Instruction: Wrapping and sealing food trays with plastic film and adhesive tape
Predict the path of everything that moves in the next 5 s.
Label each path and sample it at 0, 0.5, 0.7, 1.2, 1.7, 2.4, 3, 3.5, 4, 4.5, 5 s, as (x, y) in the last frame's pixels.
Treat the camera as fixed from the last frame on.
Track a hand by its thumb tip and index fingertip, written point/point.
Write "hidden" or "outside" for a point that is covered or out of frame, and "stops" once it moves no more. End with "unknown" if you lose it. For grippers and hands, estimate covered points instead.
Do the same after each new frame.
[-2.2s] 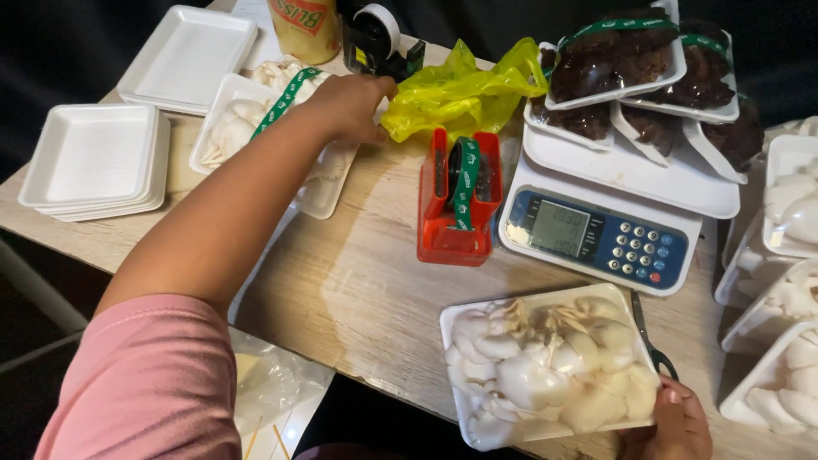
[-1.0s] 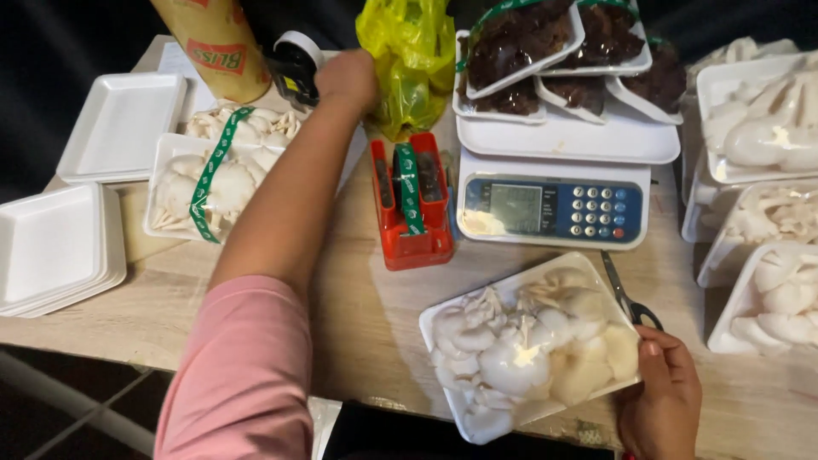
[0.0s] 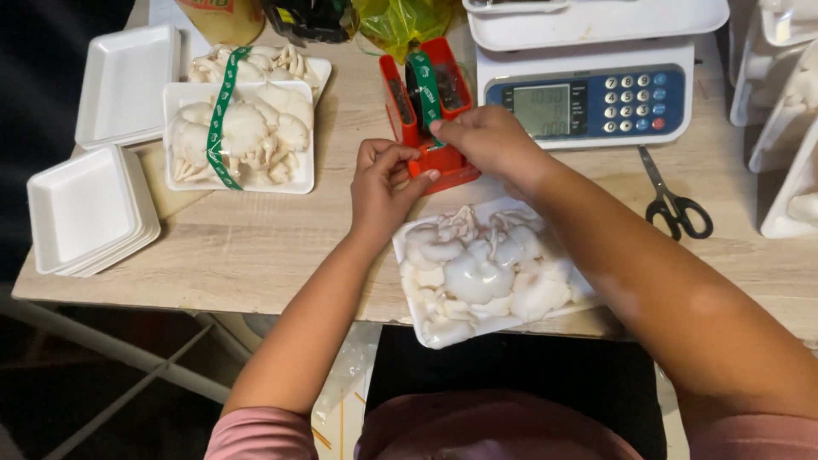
wrapped tray of white mushrooms: (492, 271) (492, 271) (492, 271) (492, 271) (546, 254) (466, 234) (463, 228) (466, 233) (470, 239) (481, 240) (473, 232)
strip of green printed tape: (426, 92) (458, 164) (465, 184) (482, 179) (479, 180) (469, 187) (467, 193) (469, 207) (472, 211) (471, 209) (460, 193)
left hand: (434, 175)/(416, 155) (434, 173)/(418, 161) (405, 184)/(382, 159) (395, 227)/(413, 230) (441, 221)/(471, 226) (361, 210)/(417, 203) (360, 206)/(411, 202) (359, 210)/(416, 205) (363, 211)/(415, 204) (373, 214)/(423, 210) (370, 207)/(418, 203)
right hand: (433, 132)/(439, 148) (495, 263)/(520, 277) (514, 337)/(500, 301) (533, 330)/(517, 290) (523, 339)/(508, 286) (508, 367)/(490, 299) (516, 384)/(500, 315) (530, 414)/(520, 334) (531, 412)/(516, 332) (505, 369)/(494, 317) (491, 291)/(477, 296)

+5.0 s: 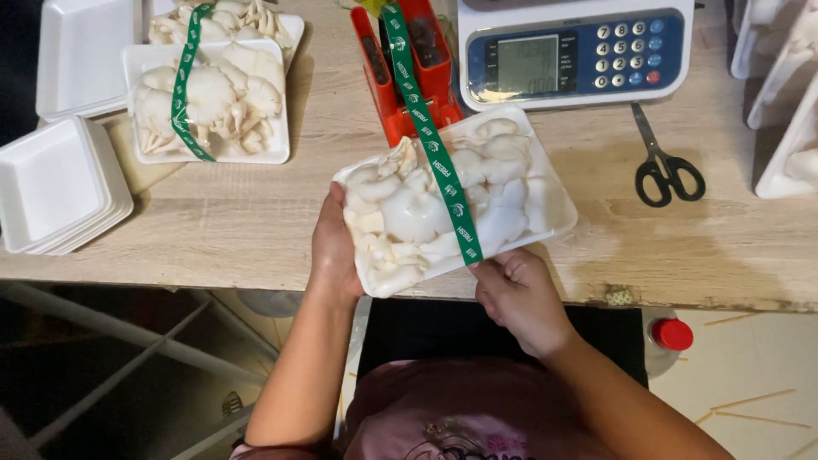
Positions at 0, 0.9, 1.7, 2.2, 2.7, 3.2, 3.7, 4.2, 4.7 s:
wrapped tray of white mushrooms: (452, 201) (467, 208) (465, 222) (465, 224) (465, 223) (467, 223) (468, 226) (472, 236) (451, 236)
strip of green printed tape: (440, 160) (495, 174) (510, 190) (511, 191) (514, 193) (512, 189) (511, 199) (505, 215) (498, 211)
left hand: (344, 177)/(397, 171) (344, 181)/(392, 181) (346, 182)/(394, 188) (349, 181)/(391, 182) (346, 180)/(393, 178) (342, 183)/(390, 182) (345, 191)/(377, 183) (341, 213)/(367, 188) (335, 218)/(373, 180)
right hand: (474, 261)/(460, 266) (438, 105)/(445, 123) (423, 124)/(436, 139) (413, 124)/(432, 140) (418, 124)/(437, 139) (425, 122)/(441, 136) (417, 132)/(436, 146) (447, 173)/(443, 157) (454, 181)/(458, 163)

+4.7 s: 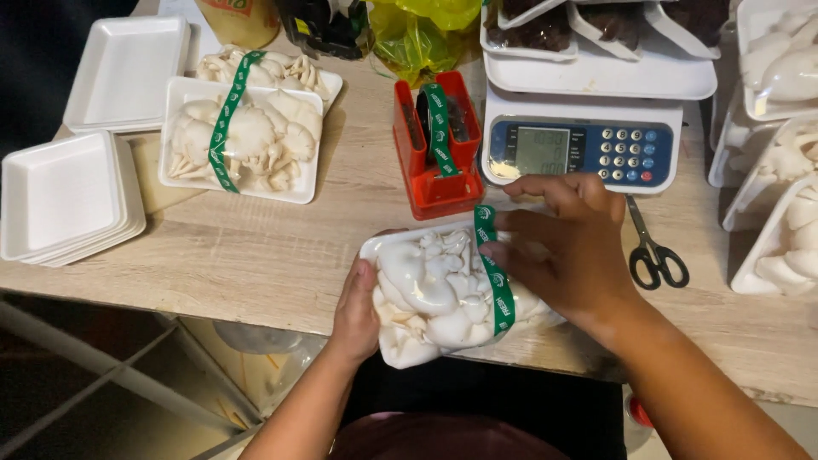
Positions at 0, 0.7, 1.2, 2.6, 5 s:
wrapped tray of white mushrooms: (458, 291) (459, 292) (465, 300) (238, 219) (238, 219)
strip of green printed tape: (496, 271) (500, 277) (507, 295) (215, 218) (215, 218)
stack of small empty foam trays: (72, 197) (72, 197) (72, 197) (79, 200) (102, 82)
left hand: (367, 266)/(403, 233) (371, 261)/(410, 237) (375, 274)/(416, 246) (48, 234)/(33, 259) (436, 265)/(446, 247)
right hand: (492, 248)/(495, 232) (491, 254)/(499, 213) (494, 244)/(489, 241) (684, 312)/(672, 308) unknown

